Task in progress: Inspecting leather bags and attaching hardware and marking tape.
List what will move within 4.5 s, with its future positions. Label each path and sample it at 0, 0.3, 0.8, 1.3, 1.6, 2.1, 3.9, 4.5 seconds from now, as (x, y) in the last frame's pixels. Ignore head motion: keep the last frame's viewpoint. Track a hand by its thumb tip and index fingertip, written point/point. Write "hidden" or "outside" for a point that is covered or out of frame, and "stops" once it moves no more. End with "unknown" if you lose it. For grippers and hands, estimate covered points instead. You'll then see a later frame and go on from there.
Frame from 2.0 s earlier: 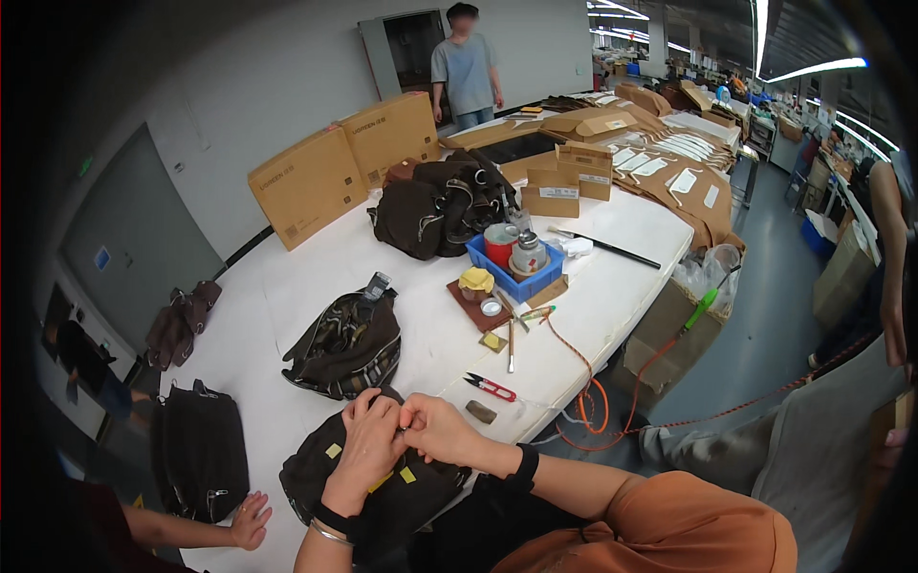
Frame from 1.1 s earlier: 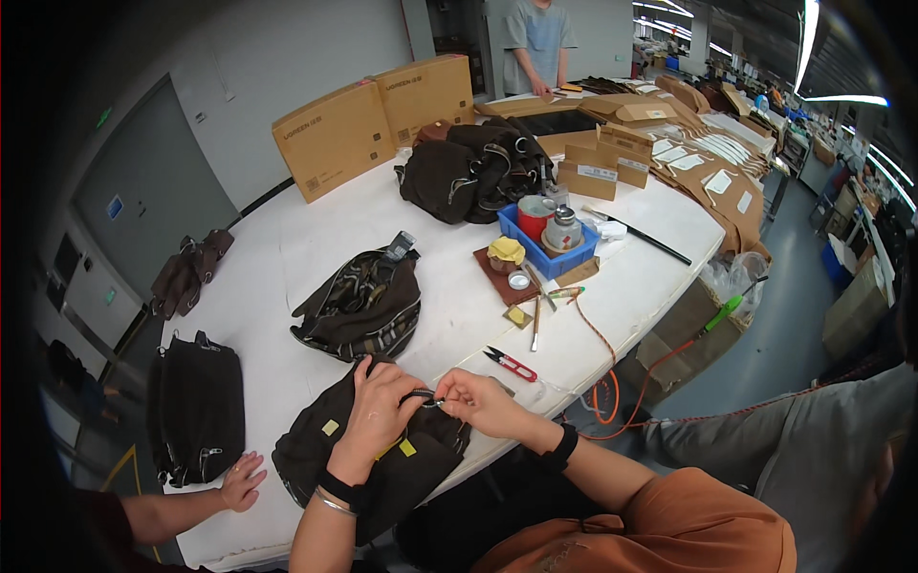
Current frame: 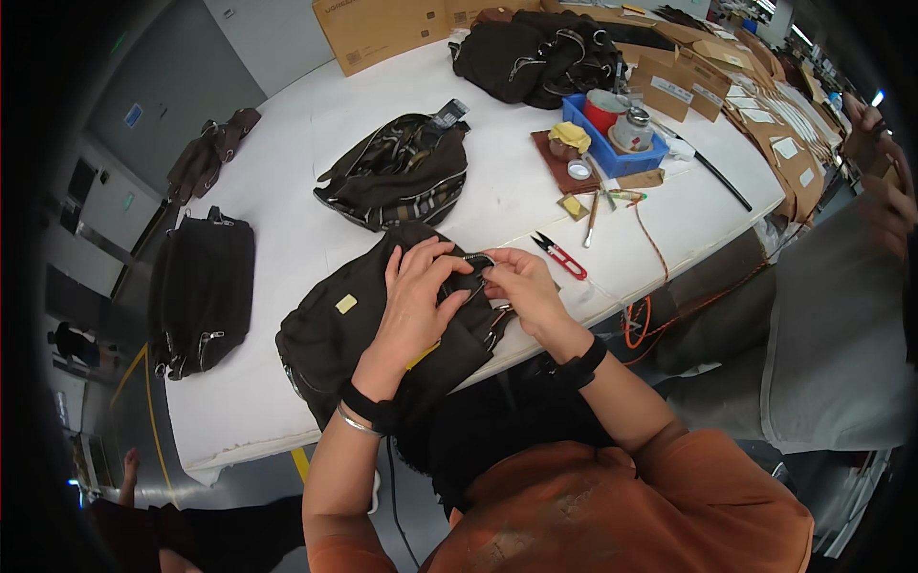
dark brown bag with yellow stickers: (384, 327) (387, 329) (386, 331) (395, 338) (388, 341) (333, 370) (193, 427) (193, 427)
yellow tape strip: (422, 355) (425, 367) (418, 376) (317, 464) (330, 466) (308, 500) (329, 446) (392, 424)
left hand: (461, 298)/(462, 271) (463, 304)/(467, 265) (455, 308)/(456, 273) (306, 392)/(293, 380) (339, 395)/(330, 379) (316, 435)/(291, 410) (294, 382)/(243, 371) (410, 327)/(347, 282)
right hand: (485, 268)/(479, 259) (489, 272)/(484, 257) (492, 283)/(485, 267) (487, 325)/(480, 275) (485, 315)/(481, 271) (419, 310)/(402, 262) (393, 355)/(378, 346) (407, 414)/(409, 399)

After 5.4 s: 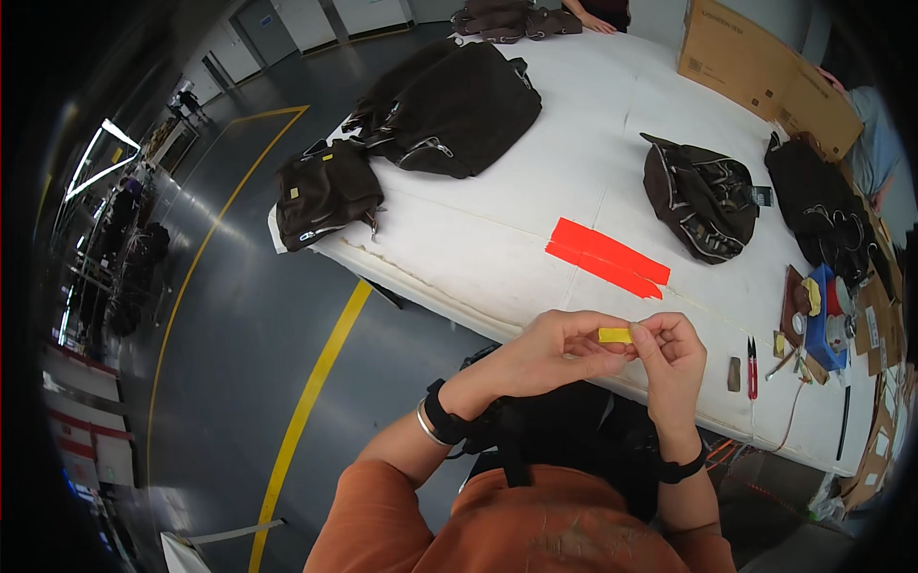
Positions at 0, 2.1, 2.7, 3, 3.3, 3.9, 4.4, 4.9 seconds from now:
yellow tape strip: (614, 335) (485, 377) hidden hidden hidden hidden hidden hidden
left hand: (619, 364)/(638, 333) (482, 375)/(480, 373) (507, 385)/(504, 373) (532, 397)/(535, 389) (546, 399)/(548, 394) (515, 420)/(521, 411) (555, 429)/(565, 401) (541, 390)/(553, 374)
right hand: (638, 329)/(639, 327) (587, 354)/(580, 346) (571, 370)/(563, 361) (530, 403)/(523, 383) (539, 398)/(534, 379) (519, 421)/(523, 412) (564, 388)/(562, 385) (554, 384)/(542, 393)

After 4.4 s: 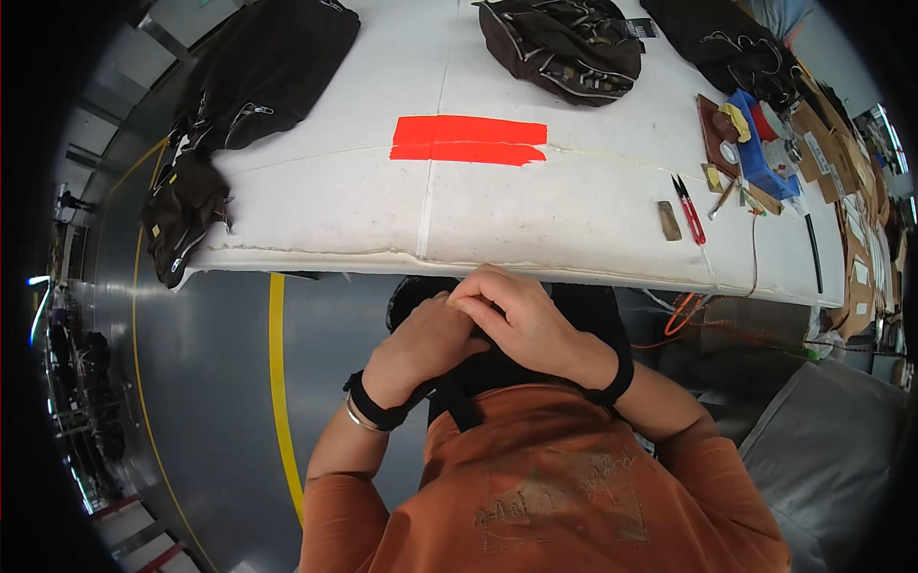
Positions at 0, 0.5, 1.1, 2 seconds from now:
open dark bag with plaid lining: (562, 47) (562, 47) (568, 39) (515, 149)
left hand: (485, 346)/(485, 311) (443, 313)/(447, 291) (396, 309)/(392, 304) (433, 224)/(427, 219)
right hand: (464, 303)/(462, 299) (455, 300)/(448, 315) (577, 94)/(584, 89) (644, 139)/(647, 131)

